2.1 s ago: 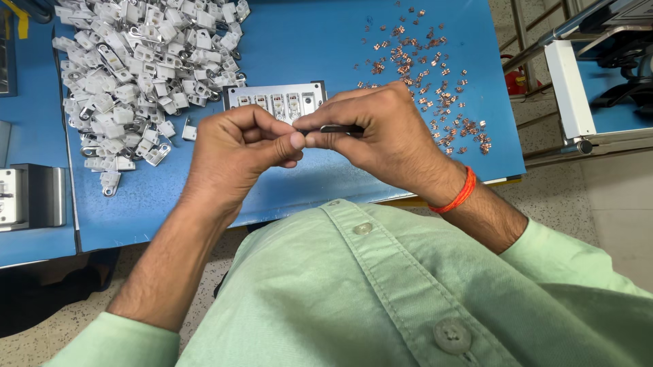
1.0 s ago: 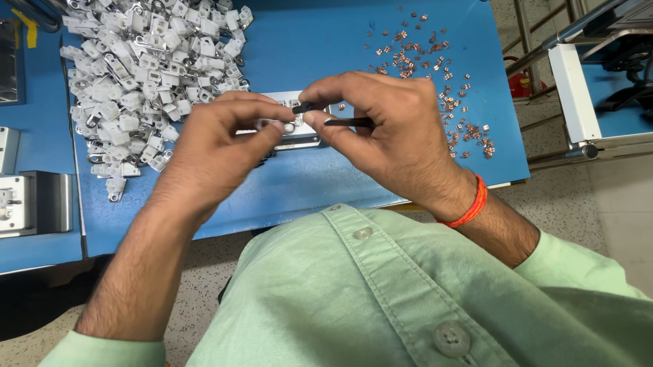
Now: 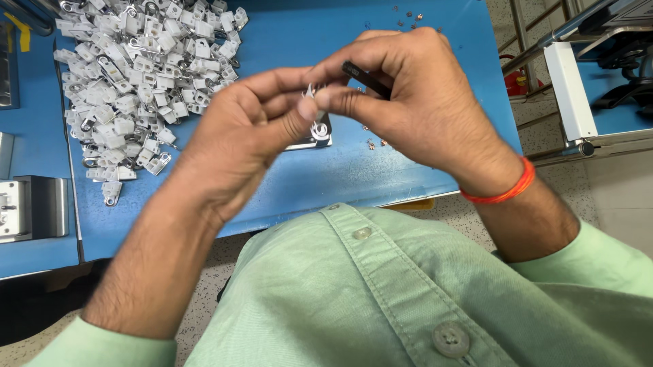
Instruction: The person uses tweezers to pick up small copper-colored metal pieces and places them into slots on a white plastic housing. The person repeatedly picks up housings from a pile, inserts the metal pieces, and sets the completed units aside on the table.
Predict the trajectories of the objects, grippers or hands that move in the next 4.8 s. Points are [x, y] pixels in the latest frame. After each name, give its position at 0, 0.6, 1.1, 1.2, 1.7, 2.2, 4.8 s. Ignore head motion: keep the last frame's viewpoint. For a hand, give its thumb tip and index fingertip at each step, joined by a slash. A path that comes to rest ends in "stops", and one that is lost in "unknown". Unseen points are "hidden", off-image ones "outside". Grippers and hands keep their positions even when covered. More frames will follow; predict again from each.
black tweezers: [367, 80] [361, 45] [382, 47] [385, 44] [450, 42] [495, 44] [307, 91]
white plastic housing: [316, 114] [307, 111] [313, 111] [318, 107] [306, 100] outside outside
left hand: [316, 109]/[321, 80] [326, 128]/[324, 88] [335, 125]/[334, 82] [332, 125]/[332, 83] [315, 110]/[304, 87] [280, 111]/[256, 109] outside
right hand: [324, 103]/[326, 86] [420, 17]/[408, 23] [348, 65]/[358, 67] [350, 61]/[359, 63] [489, 14]/[485, 22] [512, 26]/[508, 27] [307, 77]/[308, 72]

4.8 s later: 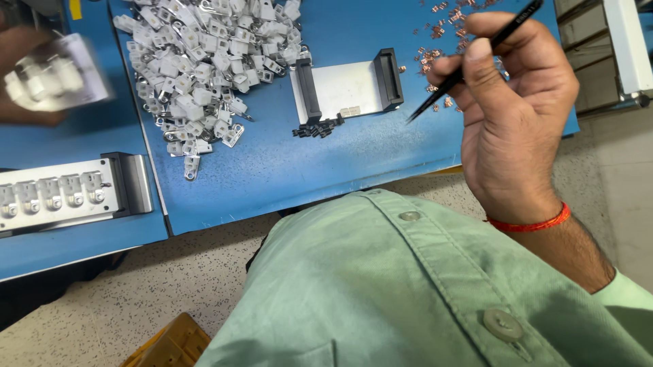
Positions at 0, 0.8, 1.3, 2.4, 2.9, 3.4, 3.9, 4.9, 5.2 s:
black tweezers: [474, 59] [518, 78] [430, 74] [545, 47] [572, 56] [603, 42] [551, 91] [482, 91] [467, 89]
five-slot metal fixture plate: [56, 74] [361, 83] [376, 85] [351, 83] stops
small black plastic plunger: hidden hidden hidden hidden hidden hidden hidden [272, 144] [333, 125]
small copper contact: hidden hidden hidden [493, 62] [528, 50] [550, 30] [514, 76] [450, 95] hidden
left hand: [78, 107]/[46, 42] [360, 119]/[370, 55] [381, 113]/[400, 46] [482, 61]/[478, 70] [527, 59]/[523, 40] [509, 33]/[501, 27] [411, 90]/[402, 63] [278, 149]/[268, 136] [321, 123]/[321, 117]
right hand: [484, 44]/[476, 39] [491, 82]/[487, 78] [430, 89]/[429, 80] [501, 70]/[503, 58] [543, 56]/[522, 61] [576, 33]/[555, 34] [531, 81]/[519, 78] [451, 105]/[449, 88] [429, 109]/[437, 69]

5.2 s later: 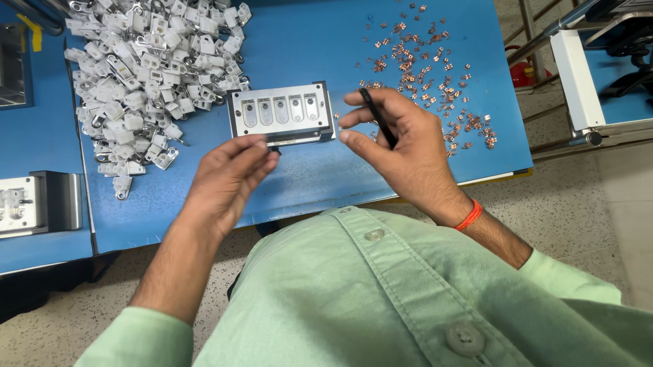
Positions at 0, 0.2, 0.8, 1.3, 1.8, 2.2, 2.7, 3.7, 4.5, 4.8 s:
black tweezers: [379, 118] [367, 115] [368, 122] [370, 132] [344, 110] [354, 111] [348, 136] [367, 97] [370, 76] [365, 83]
small black plastic plunger: [272, 149] [310, 137] [331, 138] [354, 152] [357, 156] stops
small black plastic plunger: hidden hidden hidden hidden hidden [305, 142] [313, 147] [344, 151] stops
small black plastic plunger: hidden hidden hidden hidden hidden hidden hidden [239, 161] [254, 164] [287, 145]
left hand: [260, 147]/[263, 142] [297, 145]/[304, 133] [313, 148]/[319, 137] [297, 164]/[291, 158] [301, 178]/[290, 170] [297, 148]/[298, 140] [306, 150]/[298, 142] [254, 163]/[234, 155] [252, 165]/[247, 163] [282, 153]/[284, 142]
right hand: [343, 137]/[349, 99] [329, 135]/[340, 75] [338, 148]/[338, 80] [358, 145]/[364, 124] [342, 124]/[344, 116] [329, 135]/[327, 123] [326, 155]/[320, 138] [360, 110]/[364, 98] [372, 93]/[366, 89] [344, 106]/[339, 102]

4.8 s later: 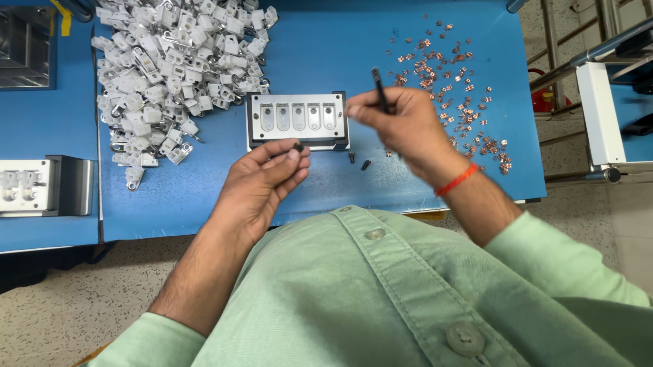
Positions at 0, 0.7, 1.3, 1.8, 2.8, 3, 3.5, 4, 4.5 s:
black tweezers: [382, 94] [364, 127] [353, 141] [396, 160] [369, 108] [349, 125] [351, 150] [351, 179] [390, 128]
small black plastic plunger: [299, 147] [326, 144] [325, 141] [353, 152] [393, 169] stops
small black plastic plunger: hidden hidden hidden [258, 161] [301, 147] [312, 144] [318, 153] [338, 165] [352, 173]
small copper contact: hidden hidden hidden hidden [343, 119] [319, 138] hidden hidden hidden
left hand: [293, 155]/[297, 144] [319, 152]/[318, 144] [317, 147]/[314, 141] [259, 171]/[246, 156] [279, 158]/[278, 150] [306, 153]/[312, 146] [314, 161]/[322, 157] [266, 177]/[257, 163] [272, 178]/[265, 176]
right hand: [359, 114]/[354, 109] [336, 142]/[334, 133] [329, 161]/[330, 138] [389, 167]/[389, 156] [345, 123]/[342, 113] [325, 142]/[319, 132] [326, 161]/[319, 145] [352, 191]/[349, 168] [385, 143]/[388, 132]

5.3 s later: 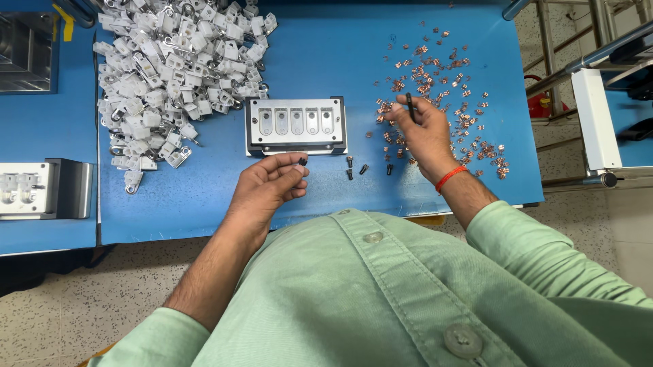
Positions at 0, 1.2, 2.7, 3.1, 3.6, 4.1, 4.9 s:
black tweezers: [411, 108] [374, 122] [375, 127] [372, 122] [366, 121] [365, 108] [338, 132]
small black plastic plunger: [303, 161] [319, 154] [341, 180] stops
small black plastic plunger: hidden hidden hidden [275, 168] [260, 175] [288, 153] [310, 158]
small copper contact: hidden hidden hidden hidden [350, 130] [342, 119] [314, 157]
left hand: [300, 170]/[305, 159] [314, 163]/[317, 157] [279, 178]/[279, 167] [278, 175]/[273, 166] [272, 170]/[276, 162] [277, 157]/[282, 150] [302, 160]/[303, 152]
right hand: [396, 109]/[395, 101] [351, 136]/[344, 127] [368, 138]/[376, 130] [366, 131]/[368, 125] [353, 136]/[359, 124] [341, 126]/[341, 118] [319, 163]/[317, 155]

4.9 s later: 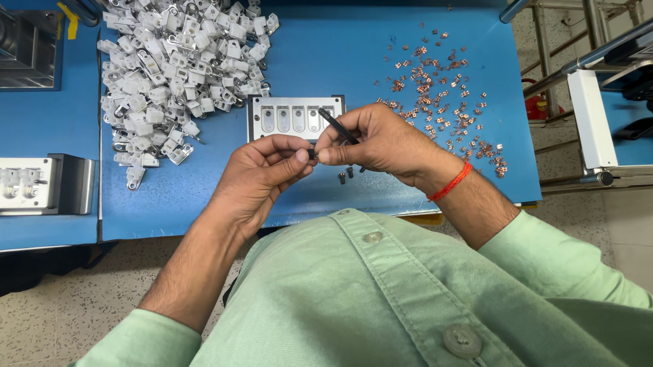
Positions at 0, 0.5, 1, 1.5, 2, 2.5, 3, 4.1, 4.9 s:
black tweezers: [340, 128] [341, 129] [334, 140] [402, 167] [402, 144] [387, 126] [367, 132] [366, 148] [378, 174]
small black plastic plunger: [312, 154] [316, 158] [311, 140] [364, 163] [401, 180] [401, 180] hidden hidden hidden
small black plastic plunger: [245, 158] [245, 158] [245, 158] [245, 158] [251, 159] [289, 165] [327, 149] [334, 155] [377, 168]
left hand: [304, 156]/[304, 148] [309, 161]/[311, 152] [300, 145]/[298, 137] [246, 167]/[231, 146] [250, 164]/[240, 160] [287, 169]/[283, 164] [319, 155]/[324, 153] [322, 160]/[334, 163] [283, 171]/[278, 159]
right hand: [321, 158]/[319, 151] [322, 161]/[322, 154] [313, 155]/[316, 136] [397, 176]/[401, 165] [388, 157]/[397, 151] [368, 138]/[370, 132] [337, 148]/[336, 128] [338, 158]/[332, 138] [377, 181]/[377, 156]

